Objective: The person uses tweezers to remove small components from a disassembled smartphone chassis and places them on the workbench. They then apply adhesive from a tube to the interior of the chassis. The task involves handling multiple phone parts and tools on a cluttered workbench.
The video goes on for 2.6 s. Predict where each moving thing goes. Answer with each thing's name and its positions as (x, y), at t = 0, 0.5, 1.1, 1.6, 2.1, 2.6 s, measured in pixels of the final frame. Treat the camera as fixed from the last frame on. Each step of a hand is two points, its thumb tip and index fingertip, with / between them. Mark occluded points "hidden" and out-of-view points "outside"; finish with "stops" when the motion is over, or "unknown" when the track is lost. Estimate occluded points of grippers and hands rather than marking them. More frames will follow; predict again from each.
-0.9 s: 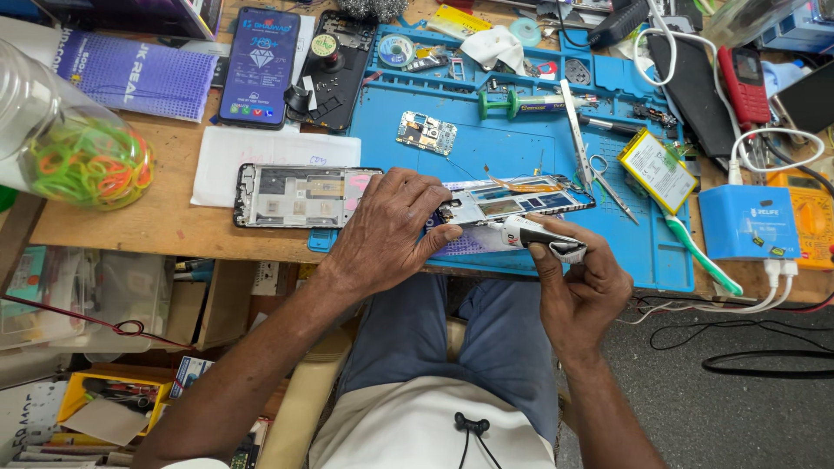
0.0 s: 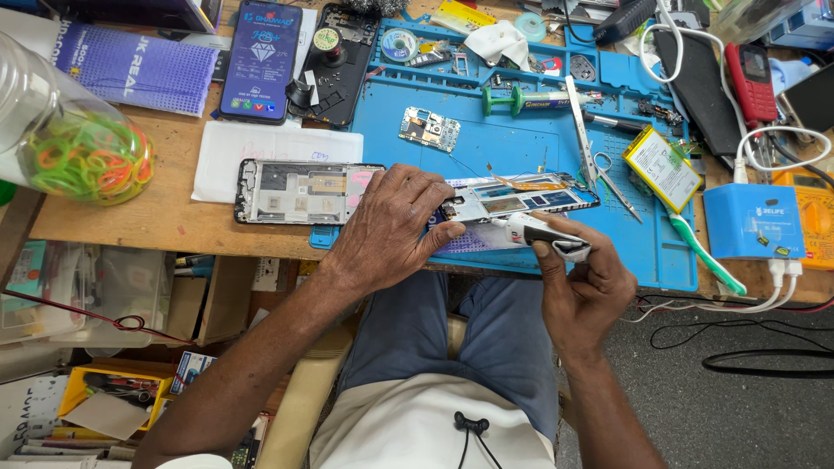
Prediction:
adhesive tube: (545, 237) (608, 250) (591, 266) (554, 242) (550, 244) (548, 245)
right hand: (537, 242)/(557, 221) (620, 255)/(620, 242) (595, 276)/(600, 250) (555, 248)/(562, 224) (545, 247)/(552, 226) (542, 248)/(548, 226)

